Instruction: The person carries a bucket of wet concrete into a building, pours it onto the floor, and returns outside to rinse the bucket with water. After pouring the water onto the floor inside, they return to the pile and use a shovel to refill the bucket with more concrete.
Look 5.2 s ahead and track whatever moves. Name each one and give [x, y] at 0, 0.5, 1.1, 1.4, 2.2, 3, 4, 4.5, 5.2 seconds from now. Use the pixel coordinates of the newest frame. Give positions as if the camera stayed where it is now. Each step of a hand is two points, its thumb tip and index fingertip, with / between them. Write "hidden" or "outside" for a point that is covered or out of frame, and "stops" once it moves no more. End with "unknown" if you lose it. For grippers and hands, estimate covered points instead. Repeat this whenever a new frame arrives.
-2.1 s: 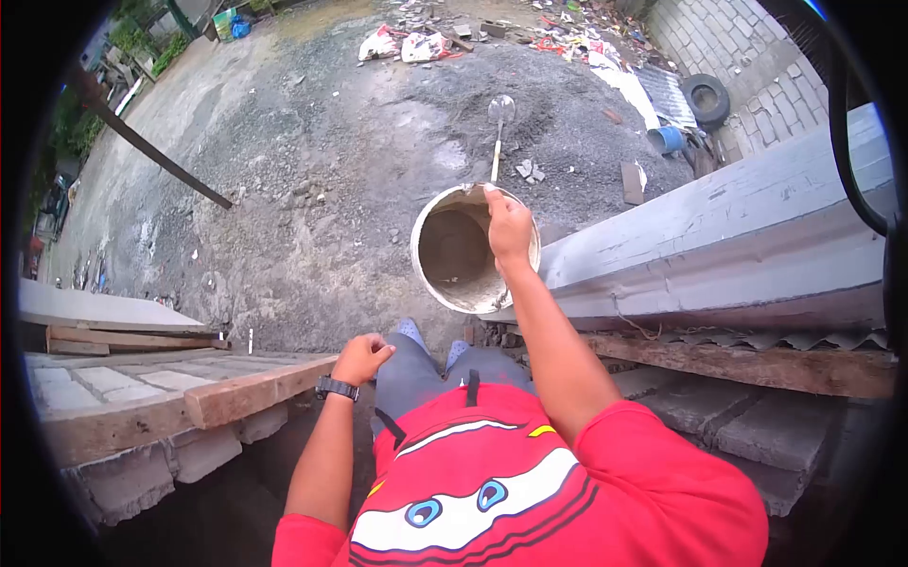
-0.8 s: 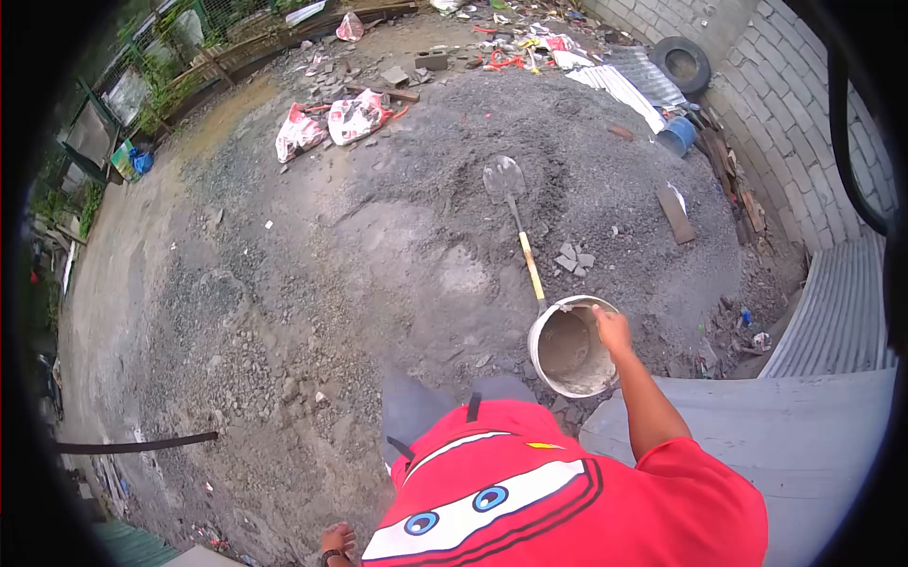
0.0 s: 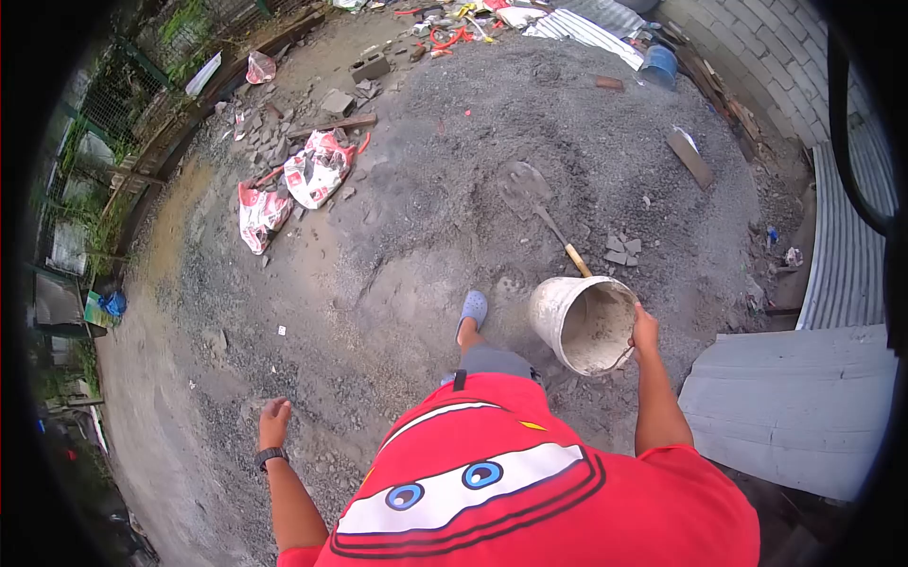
white plastic bucket: [585, 323] [546, 253] [433, 129] [416, 121] [409, 119] stops
left hand: [287, 399]/[285, 394] [291, 307]/[292, 311] [298, 174]/[298, 181] [287, 120]/[288, 123] [287, 143]/[290, 148] [157, 250]/[149, 251] [431, 197]/[445, 193] [506, 252]/[506, 248] [514, 301]/[507, 289]
right hand: [638, 300]/[629, 314] [536, 163]/[540, 180] [417, 58]/[416, 67] [396, 58]/[395, 61] [420, 133]/[434, 141] [263, 418]/[267, 418] [431, 406]/[432, 409] [568, 335]/[554, 341] [594, 229]/[598, 225]

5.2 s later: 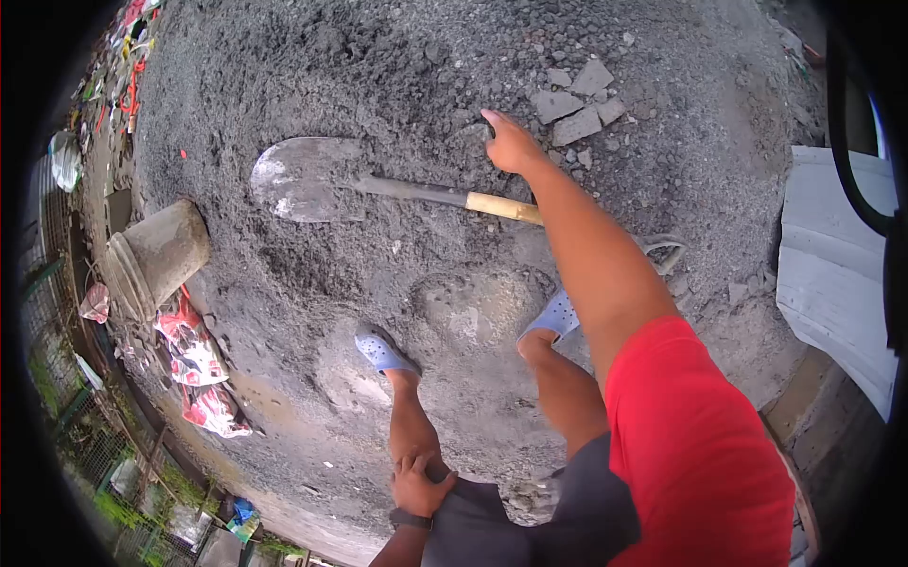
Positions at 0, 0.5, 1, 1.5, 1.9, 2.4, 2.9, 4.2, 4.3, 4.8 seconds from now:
shovel with wooden shaft: [470, 201] [470, 201] [465, 228] [280, 426] [278, 382] [259, 440] [353, 506] [342, 485] [333, 485] [313, 479]
left hand: [452, 473]/[428, 453] [449, 474]/[428, 455] [439, 479]/[421, 459] [371, 469]/[364, 436] [269, 421]/[277, 428] [248, 528]/[255, 524] [359, 509]/[354, 511] [342, 487]/[340, 489] [338, 485]/[336, 486] [312, 490]/[309, 491]
right hand: [485, 133]/[487, 111] [725, 126]/[735, 141] [671, 281]/[668, 282] [648, 556]/outside outside outside outside outside outside outside

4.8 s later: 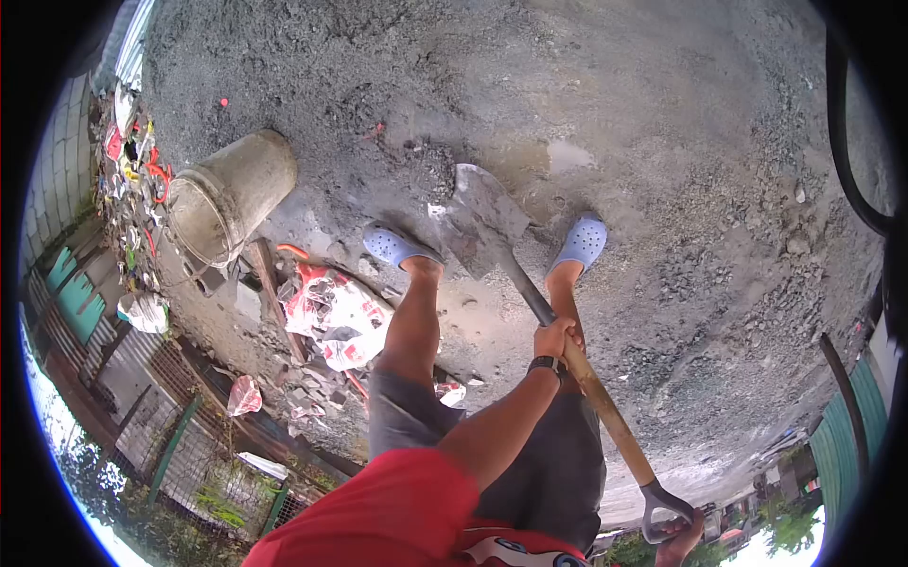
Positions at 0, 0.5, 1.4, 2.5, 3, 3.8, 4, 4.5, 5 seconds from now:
shovel with wooden shaft: [565, 347] [447, 265] [606, 333] [619, 360] [489, 258] [591, 309] [555, 302] [437, 251] [450, 122]
left hand: [573, 317]/[569, 325] [446, 236]/[446, 243] [613, 305]/[608, 313] [622, 332]/[619, 338] [480, 226]/[477, 231] [611, 294]/[607, 302] [573, 289]/[572, 296] [459, 236]/[456, 244] [400, 114]/[388, 123]
right hand: [702, 510]/[690, 518] [620, 405]/[612, 420] [729, 483]/[712, 492] [753, 494]/[739, 507] [658, 397]/[652, 412] [771, 454]/[755, 472] [747, 429]/[734, 443] [655, 373]/[650, 390] [713, 376]/[693, 417]

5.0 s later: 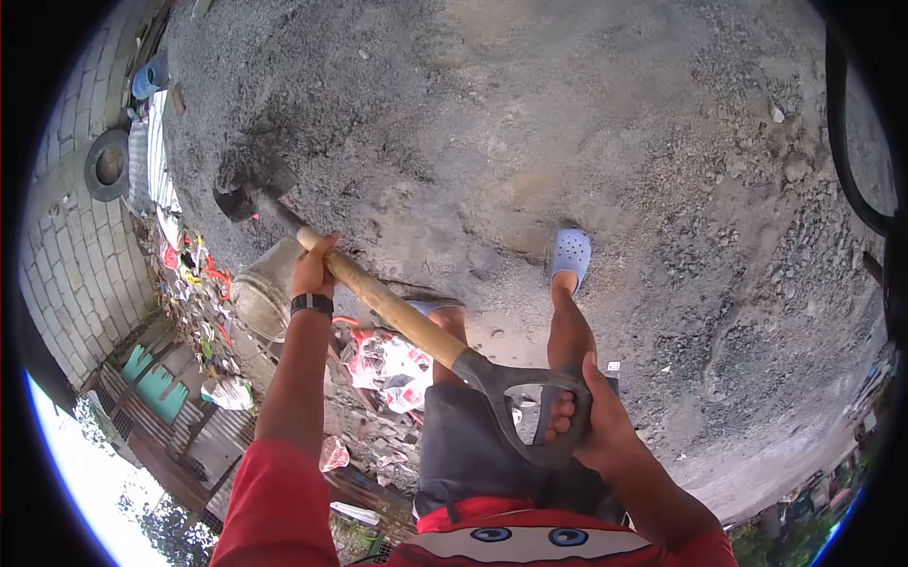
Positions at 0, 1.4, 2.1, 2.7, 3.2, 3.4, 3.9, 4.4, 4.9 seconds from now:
shovel with wooden shaft: [319, 248] [322, 186] [489, 241] [370, 225] [303, 335] [282, 350] [267, 324] [508, 153] [364, 129]
left hand: [331, 231]/[333, 234] [325, 163]/[328, 176] [473, 201]/[472, 209] [361, 191]/[358, 200] [271, 303]/[274, 309] [269, 331]/[273, 334] [240, 313]/[246, 317] [477, 113]/[480, 123] [356, 113]/[354, 120]
right hand: [595, 351]/[574, 393] [538, 447]/[560, 442] [687, 365]/[669, 380] [573, 352]/[560, 367] [573, 416]/[554, 433] [461, 288]/[483, 323] [450, 237]/[476, 256] [822, 288]/[803, 309] [589, 119]/[582, 136]

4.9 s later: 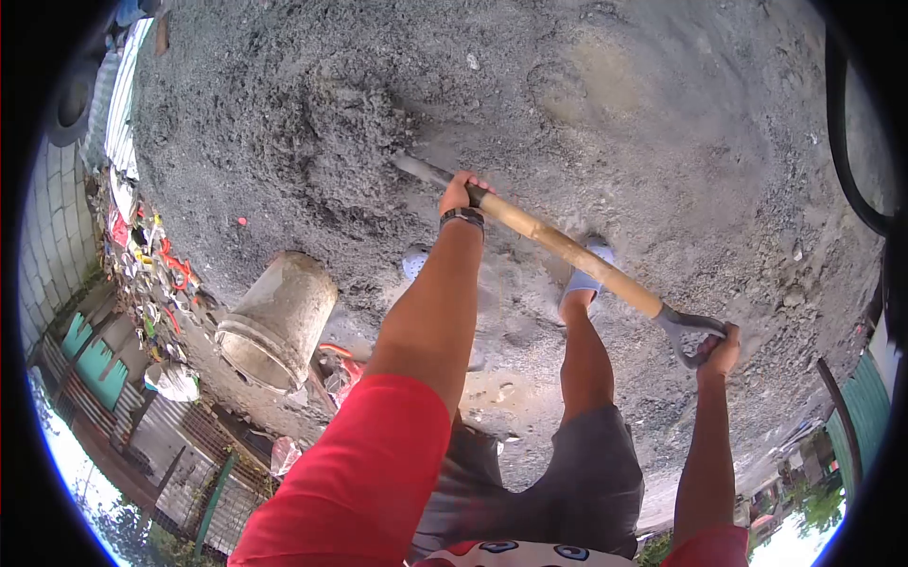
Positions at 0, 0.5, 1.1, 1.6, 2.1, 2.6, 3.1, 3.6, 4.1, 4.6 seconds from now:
shovel with wooden shaft: [492, 206] [449, 313] [337, 444] [350, 435] [692, 346] [527, 286] [444, 280] [389, 446] [358, 423] [630, 274]
left hand: [472, 166]/[469, 177] [411, 270]/[412, 276] [311, 420]/[316, 423] [296, 403]/[301, 406] [692, 310]/[694, 319] [512, 243]/[513, 248] [436, 242]/[435, 249] [351, 418]/[358, 422] [340, 402]/[334, 406] [627, 222]/[620, 243]
right hand: [731, 319]/[721, 330] [740, 447]/[722, 465] [621, 395]/[617, 427] [661, 370]/[661, 385] [808, 495]/[797, 498] [738, 406]/[727, 425] [693, 402]/[684, 415] [729, 478]/[711, 492] [589, 414]/[610, 431] [776, 426]/[765, 436]

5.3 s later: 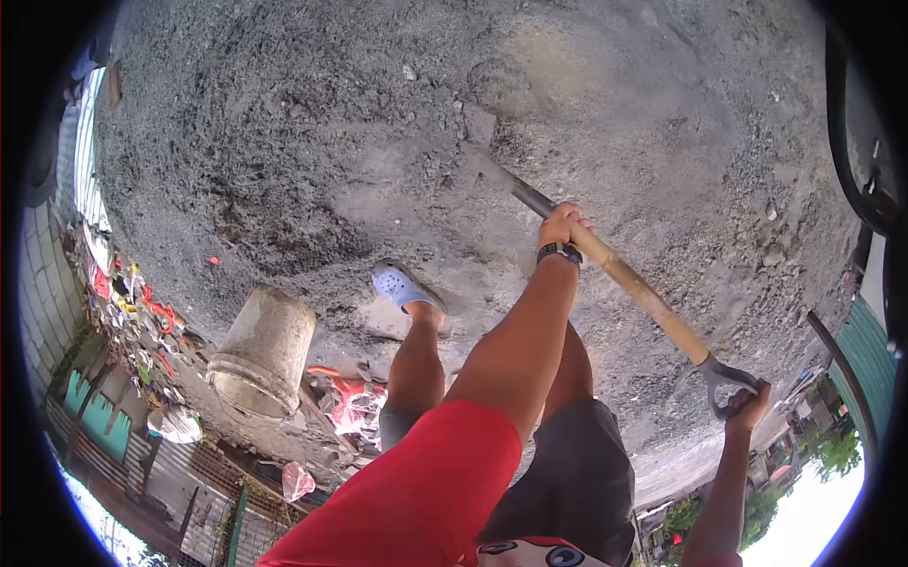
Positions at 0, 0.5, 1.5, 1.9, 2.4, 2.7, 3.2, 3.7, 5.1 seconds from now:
shovel with wooden shaft: [579, 235] [617, 256] [529, 263] [539, 339] [665, 326] [606, 250] [621, 304] [580, 276] [486, 249]
left hand: [572, 199]/[571, 206] [519, 202]/[518, 222] [523, 226]/[519, 234] [432, 249]/[432, 271] [671, 296]/[668, 305] [602, 210]/[595, 218] [601, 251]/[590, 264] [578, 250]/[575, 255] [469, 215]/[470, 224]
right hand: [766, 375]/[754, 387] [766, 456]/[755, 452] [720, 389]/[710, 402] [709, 508]/[710, 492] [759, 461]/[748, 469] [741, 393]/[732, 407] [748, 450]/[733, 456] [741, 400]/[733, 418] [752, 371]/[739, 394]

